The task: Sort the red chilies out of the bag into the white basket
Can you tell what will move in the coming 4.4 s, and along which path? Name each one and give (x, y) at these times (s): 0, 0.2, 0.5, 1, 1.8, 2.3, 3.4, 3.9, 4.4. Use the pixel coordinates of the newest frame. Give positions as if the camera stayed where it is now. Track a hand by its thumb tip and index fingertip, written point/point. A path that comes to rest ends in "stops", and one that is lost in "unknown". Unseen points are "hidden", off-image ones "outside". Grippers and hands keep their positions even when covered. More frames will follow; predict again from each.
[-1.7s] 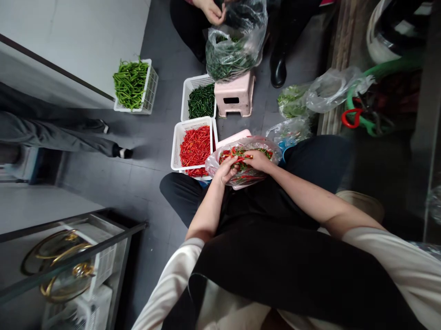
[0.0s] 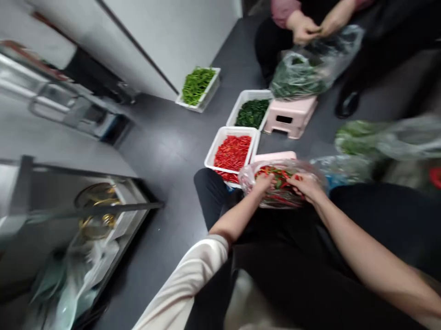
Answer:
handful of red chilies: (297, 179) (302, 183) (287, 178) hidden hidden hidden hidden hidden hidden
handful of red chilies: hidden hidden hidden hidden hidden (293, 176) (299, 181) (311, 165) (299, 179)
left hand: (272, 176)/(272, 178) (268, 173)/(267, 176) (272, 175)/(271, 178) (273, 177)/(273, 177) (281, 176)/(278, 179) (285, 173)/(281, 176) (284, 179)/(284, 181) (271, 180)/(277, 174) (279, 178)/(273, 173)
right hand: (282, 181)/(292, 185) (289, 185)/(296, 186) (273, 172)/(279, 173) unknown

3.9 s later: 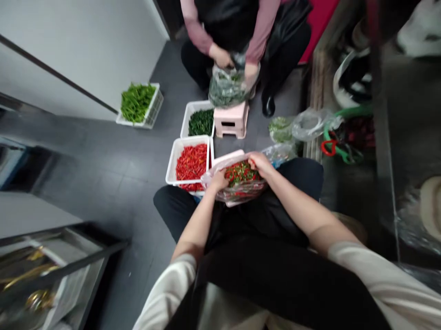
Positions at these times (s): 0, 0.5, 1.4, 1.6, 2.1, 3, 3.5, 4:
handful of red chilies: (252, 164) (249, 177) (244, 175) (245, 173) (244, 175) (249, 168) (249, 179) (256, 176)
left hand: (230, 184)/(233, 178) (236, 181)/(230, 177) (235, 180)/(236, 176) (238, 182)/(238, 178) (239, 183)/(239, 171) (236, 175)/(238, 183) (241, 178)/(239, 186) (228, 185)/(226, 177)
right hand: (247, 161)/(250, 164) (239, 169)/(242, 171) (236, 175)/(243, 177) (239, 174)/(244, 175) (237, 174)/(243, 177) (241, 168)/(244, 170) (240, 169)/(245, 175) (248, 166)/(251, 169)

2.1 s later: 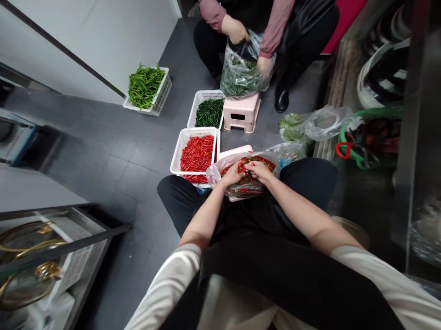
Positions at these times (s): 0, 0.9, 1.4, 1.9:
handful of red chilies: (251, 166) (257, 159) (256, 170) (263, 168)
left hand: (245, 173)/(245, 162) (242, 165)/(244, 173) (249, 169)/(246, 177) (233, 175)/(231, 166)
right hand: (244, 164)/(250, 168) (249, 158)/(252, 161) (248, 159)/(252, 166) (256, 157)/(259, 161)

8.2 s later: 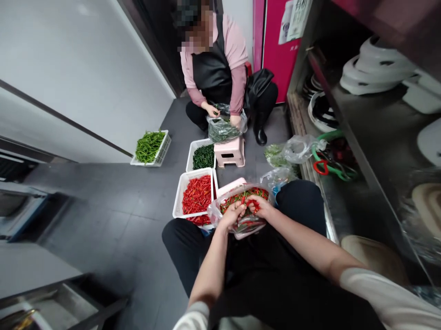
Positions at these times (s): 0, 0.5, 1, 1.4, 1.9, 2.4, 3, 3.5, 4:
handful of red chilies: (253, 205) (252, 208) (250, 207) (245, 205) (241, 204) (250, 213) (254, 210) (252, 218) (257, 214)
left hand: (246, 205)/(243, 211) (243, 210)/(245, 213) (244, 206)/(244, 208) (227, 196)/(236, 195) (237, 199)/(235, 204) (238, 202)/(235, 208) (231, 197)/(232, 201) (222, 194)/(232, 199) (239, 200)/(241, 208)
right hand: (245, 198)/(250, 200) (244, 199)/(249, 202) (241, 197)/(247, 202) (237, 206)/(241, 206) (240, 206)/(242, 208) (239, 209)/(242, 210) (244, 203)/(248, 204) (241, 207)/(244, 211) (247, 202)/(249, 206)

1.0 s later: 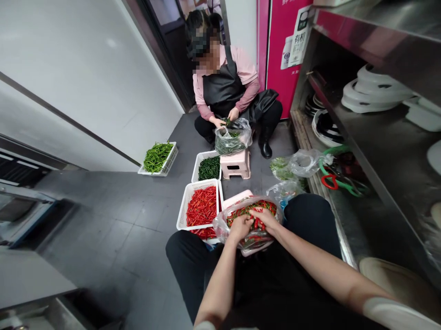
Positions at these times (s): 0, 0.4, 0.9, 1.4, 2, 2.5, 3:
handful of red chilies: (258, 221) (253, 219) (249, 217) (258, 227) (263, 224) (261, 232) (266, 228)
left hand: (252, 219)/(252, 222) (234, 209)/(243, 207) (244, 212)/(243, 217) (246, 215)/(243, 221) (239, 209)/(240, 213) (230, 206)/(239, 211) (247, 213)/(249, 222)
right hand: (249, 210)/(255, 216) (245, 219)/(249, 220) (247, 219)/(250, 222) (247, 222)/(250, 224) (252, 216)/(256, 218) (249, 221)/(252, 225) (255, 215)/(258, 219)

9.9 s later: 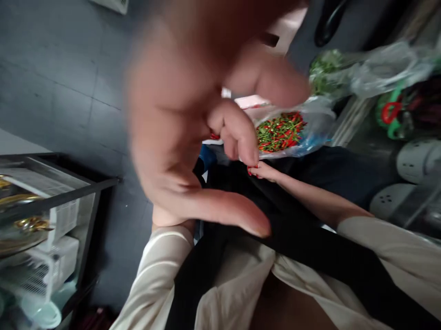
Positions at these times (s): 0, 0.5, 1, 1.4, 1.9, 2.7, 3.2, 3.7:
handful of red chilies: hidden (333, 169) (305, 156) (286, 140) (281, 124) (292, 130) (287, 123) (293, 120)

